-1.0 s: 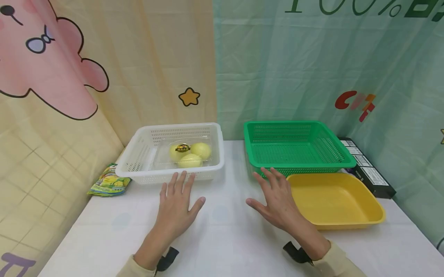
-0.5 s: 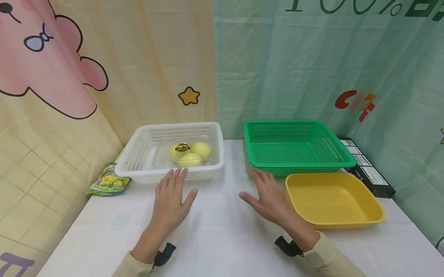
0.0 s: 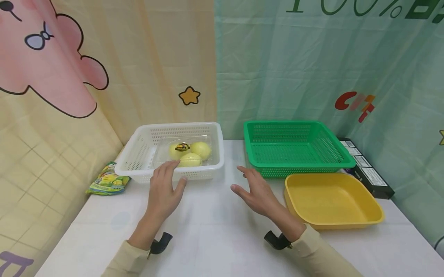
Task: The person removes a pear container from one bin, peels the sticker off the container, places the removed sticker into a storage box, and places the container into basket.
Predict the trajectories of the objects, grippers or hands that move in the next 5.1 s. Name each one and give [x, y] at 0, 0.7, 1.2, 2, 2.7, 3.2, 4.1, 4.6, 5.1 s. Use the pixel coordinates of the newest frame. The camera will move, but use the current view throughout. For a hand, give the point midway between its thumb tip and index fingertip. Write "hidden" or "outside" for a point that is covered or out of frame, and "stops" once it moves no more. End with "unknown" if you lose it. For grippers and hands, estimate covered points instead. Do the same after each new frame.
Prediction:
left hand: [180, 170] [171, 158] [164, 149] [156, 142] [155, 142] [155, 143] [158, 147] stops
right hand: [233, 177] [224, 166] [223, 163] [220, 160] [218, 159] stops

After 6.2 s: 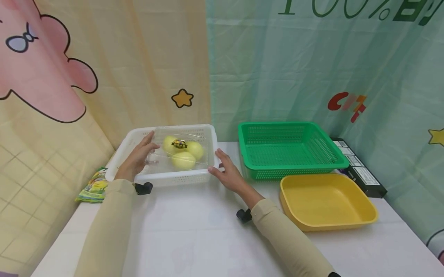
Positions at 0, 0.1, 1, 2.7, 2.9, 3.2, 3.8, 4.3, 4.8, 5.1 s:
clear plastic container of pears: [179, 149] [179, 149] [173, 141] [194, 192] [199, 208] [207, 225] [211, 229] [215, 230] [218, 228] [218, 228]
round black and yellow sticker: [179, 144] [179, 144] [171, 132] [185, 183] [191, 198] [199, 213] [205, 219] [209, 219] stops
left hand: [152, 139] [152, 139] [140, 131] [143, 184] [150, 197] [161, 211] [171, 220] [176, 219] [180, 221] [180, 222]

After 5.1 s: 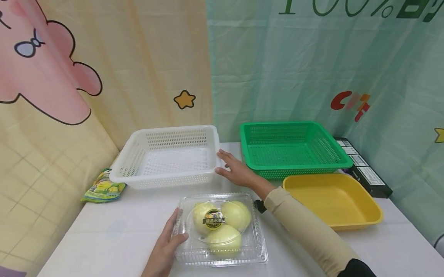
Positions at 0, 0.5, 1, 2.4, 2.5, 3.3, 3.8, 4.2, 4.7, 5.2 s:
right hand: [214, 162] [218, 160] [218, 170] [211, 216] [211, 216] [212, 223] [213, 223] [214, 226] [216, 225] [218, 222]

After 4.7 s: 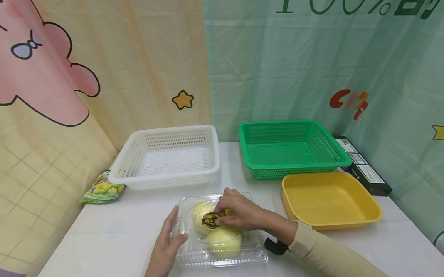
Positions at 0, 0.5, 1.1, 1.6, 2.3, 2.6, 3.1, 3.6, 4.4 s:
round black and yellow sticker: [211, 221] [213, 218] [221, 206] [250, 188] [297, 182] [310, 184] [318, 191] [318, 199] [318, 202]
right hand: [215, 224] [217, 221] [223, 209] [255, 191] [301, 185] [313, 185] [324, 194] [322, 201] [321, 206]

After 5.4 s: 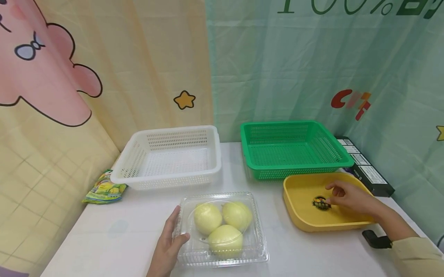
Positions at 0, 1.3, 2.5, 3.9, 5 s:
clear plastic container of pears: [221, 228] [221, 228] [221, 228] [223, 227] [233, 196]
right hand: [326, 197] [347, 151] [342, 154] stops

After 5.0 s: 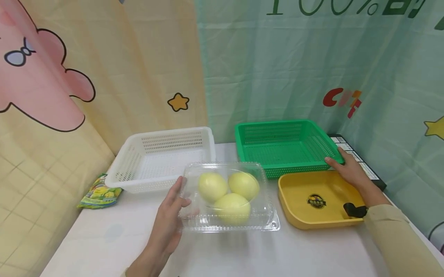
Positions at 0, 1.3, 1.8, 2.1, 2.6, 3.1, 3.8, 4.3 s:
clear plastic container of pears: [228, 196] [274, 138] [278, 137] [280, 141] [280, 146] [281, 147] stops
left hand: [183, 189] [239, 127] [249, 125] [253, 128] [255, 134] [259, 136] [260, 143] [259, 145]

